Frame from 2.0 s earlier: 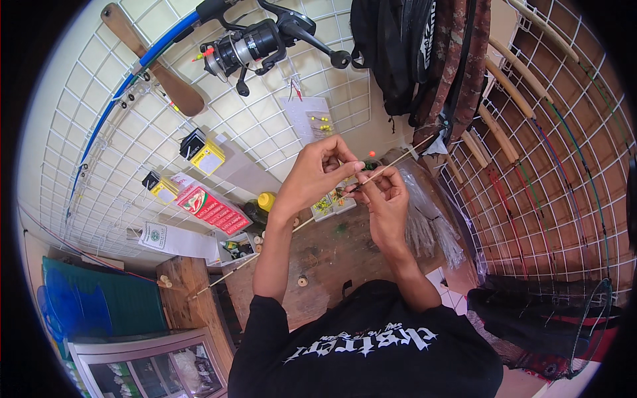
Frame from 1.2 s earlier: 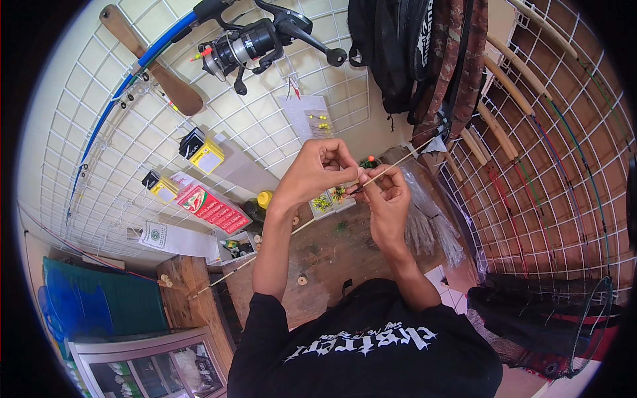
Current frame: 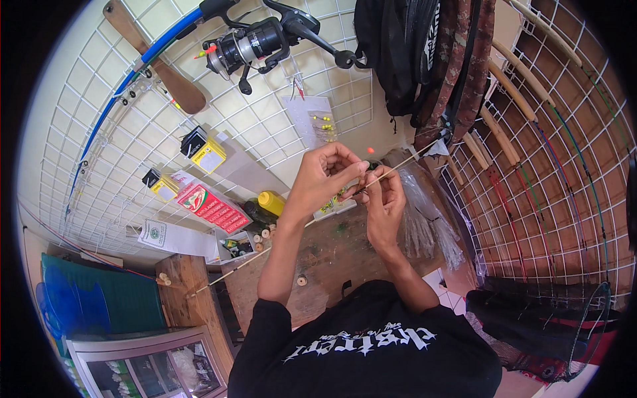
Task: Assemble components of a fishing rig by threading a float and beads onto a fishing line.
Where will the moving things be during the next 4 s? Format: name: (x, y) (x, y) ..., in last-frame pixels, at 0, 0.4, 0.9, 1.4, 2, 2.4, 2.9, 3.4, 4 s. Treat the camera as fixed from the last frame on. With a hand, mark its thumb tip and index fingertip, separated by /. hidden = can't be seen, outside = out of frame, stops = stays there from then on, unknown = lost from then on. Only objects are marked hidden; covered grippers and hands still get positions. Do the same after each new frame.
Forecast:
thin pale fishing rod with wooden handle: (307, 221) (301, 227) (300, 220) (297, 219) (291, 217) (292, 216) (294, 228) (282, 225) (256, 245)
small float with orange tip: (368, 157) (363, 168) (356, 165) (348, 167) (336, 158) (335, 155) (360, 165) (374, 149) (379, 148)
left hand: (363, 169)/(357, 167) (357, 174)/(350, 173) (350, 169)/(344, 167) (342, 166)/(337, 167) (327, 155)/(323, 159) (326, 154)/(324, 159) (352, 170)/(346, 167) (240, 247)/(228, 245) (221, 281)/(211, 286)
right hand: (369, 179)/(369, 175) (371, 177)/(372, 176) (370, 179)/(368, 175) (375, 179)/(371, 178) (370, 189)/(366, 189) (368, 189)/(365, 189) (370, 167)/(368, 161) (371, 156)/(370, 154) (387, 144)/(385, 136)

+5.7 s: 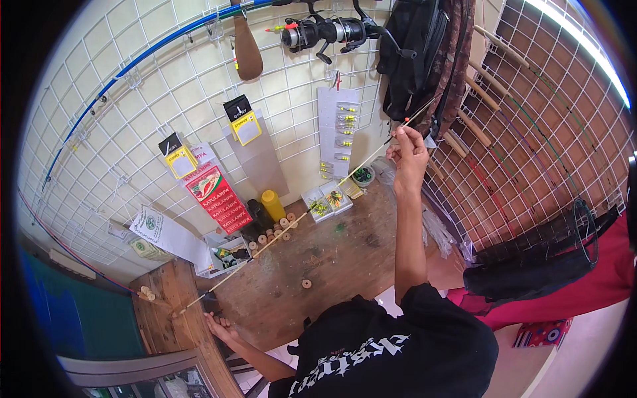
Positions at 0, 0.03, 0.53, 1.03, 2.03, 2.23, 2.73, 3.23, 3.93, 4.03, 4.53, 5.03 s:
thin pale fishing rod with wooden handle: (299, 219) (299, 219) (303, 219) (302, 222) (300, 209) (288, 209) (249, 235) (253, 208) (179, 147) (168, 148) (179, 167) (196, 170)
small float with orange tip: (400, 126) (401, 127) (402, 128) (404, 130) (408, 124) (401, 114) (409, 88) (444, 34) hidden hidden hidden hidden
left hand: (203, 314)/(209, 315) (203, 314)/(210, 315) (205, 315)/(211, 315) (208, 314)/(213, 315) (193, 312)/(188, 319) (206, 282)/(188, 277) (223, 266)/(220, 258) (222, 244)/(222, 235) (224, 171)/(220, 163) (217, 161)/(214, 154) (209, 166)/(200, 154) (241, 221)/(227, 208)
right hand: (401, 131)/(398, 131) (402, 131)/(399, 130) (400, 132)/(394, 129) (400, 136)/(395, 134) (405, 127)/(399, 127) (400, 117)/(393, 116) (408, 91)/(399, 86) (378, 118)/(372, 107) (241, 235)/(231, 216) (237, 235)/(229, 217) (243, 210)/(236, 200) (253, 208)/(245, 200)

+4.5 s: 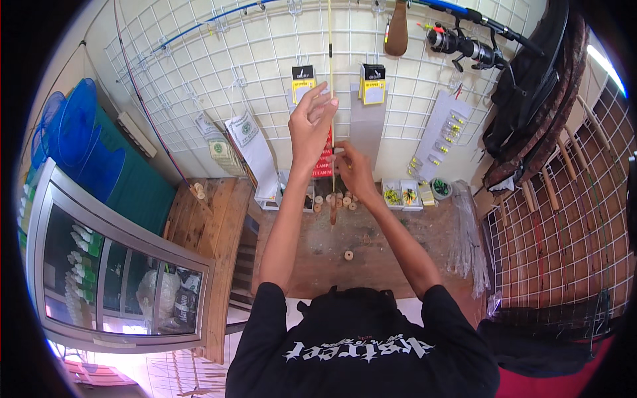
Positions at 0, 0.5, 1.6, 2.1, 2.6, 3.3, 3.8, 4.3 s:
thin pale fishing rod with wooden handle: (330, 80) (332, 99) (332, 151) stops
left hand: (334, 103)/(328, 91) (330, 166)/(321, 151) (330, 198)/(321, 186) (333, 251)/(324, 242) (349, 265)/(344, 249) (344, 264)/(342, 250) (345, 269)/(346, 254) (343, 271)/(346, 257)
right hand: (336, 159)/(333, 147) (342, 164)/(337, 154) (355, 233)/(365, 218) (347, 263)/(352, 252) (347, 260)/(348, 250) (350, 250)/(351, 246) (352, 248)/(348, 240) (374, 238)/(373, 234)

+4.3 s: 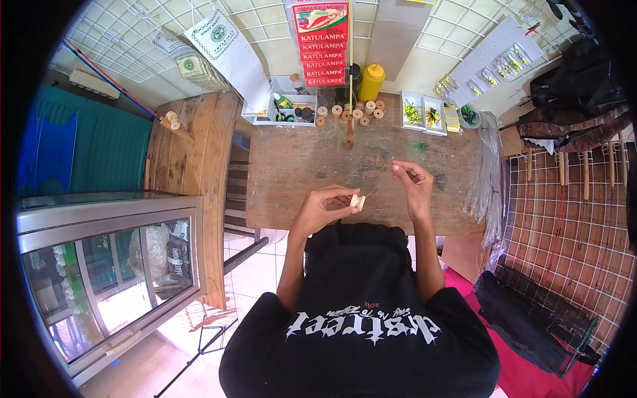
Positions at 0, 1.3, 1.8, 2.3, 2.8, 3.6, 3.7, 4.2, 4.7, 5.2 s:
small wooden line spool: (357, 203) (335, 176) (339, 174) (328, 174) (298, 161) (320, 175) (323, 180) (325, 184) (304, 166) (341, 186)
left hand: (354, 210)/(358, 192) (336, 184)/(331, 167) (339, 185)/(331, 167) (331, 186)/(321, 165) (286, 166)/(295, 159) (320, 185)/(314, 165) (323, 192)/(319, 170) (325, 197)/(323, 176) (310, 177)/(297, 159) (338, 201)/(331, 177)
right hand: (393, 169)/(391, 164) (365, 201)/(368, 177) (380, 176)/(389, 154) (357, 177)/(351, 171) (376, 180)/(369, 179) (400, 171)/(396, 168) (408, 167)/(404, 162) (422, 157)/(420, 154) (432, 154)/(430, 147) (348, 181)/(330, 165)

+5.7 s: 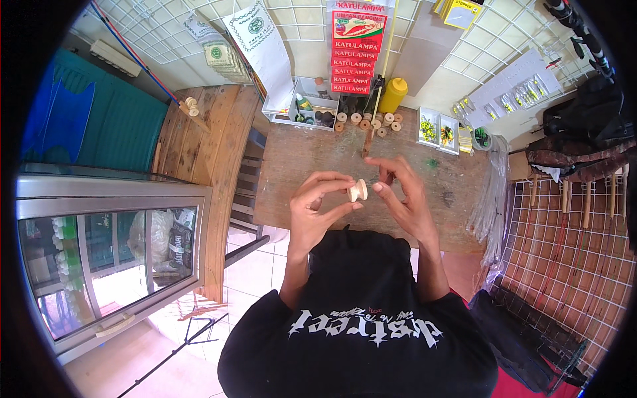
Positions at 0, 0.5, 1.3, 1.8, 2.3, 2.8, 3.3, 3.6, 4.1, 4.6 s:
small wooden line spool: (358, 190) (353, 189) (399, 165) (399, 165) (403, 149) (406, 137) (374, 175) (367, 184) (353, 200) (343, 219)
left hand: (356, 206)/(352, 184) (347, 201)/(344, 181) (331, 177)/(329, 167) (384, 188)/(389, 188) (363, 188)/(369, 183) (362, 182)/(364, 174) (368, 184)/(366, 169) (363, 189)/(361, 175) (349, 204)/(346, 186) (330, 213)/(328, 197)
right hand: (374, 188)/(371, 165) (370, 197)/(369, 185) (414, 163)/(410, 156) (414, 168)/(414, 160) (397, 144)/(402, 126) (400, 145)/(405, 137) (375, 185)/(376, 178) (367, 194)/(369, 186) (376, 192)/(376, 186) (414, 177)/(418, 175)

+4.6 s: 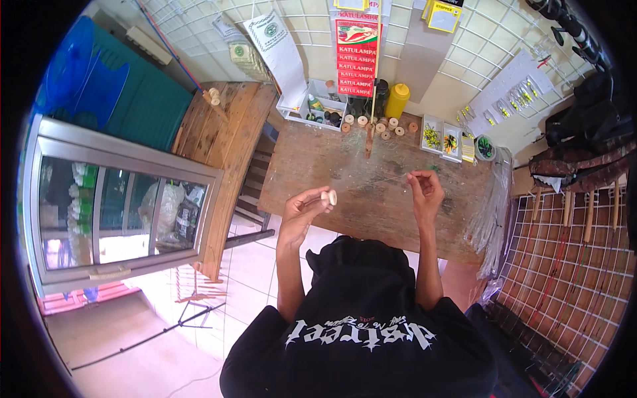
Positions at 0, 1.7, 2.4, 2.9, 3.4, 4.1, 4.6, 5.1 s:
small wooden line spool: (328, 198) (244, 169) (259, 142) (248, 142) (251, 143) (251, 144) (247, 145) (243, 142)
left hand: (323, 199)/(324, 185) (242, 167)/(247, 155) (285, 170)/(281, 148) (280, 172)/(277, 146) (284, 170)/(281, 148) (282, 169)/(278, 149) stops
right hand: (409, 175)/(413, 174) (435, 161)/(438, 164) (298, 161)/(295, 150) (330, 151)/(331, 153) (353, 149)/(352, 153) (398, 159)/(395, 159) (411, 158)/(410, 159) (413, 162)/(415, 158)

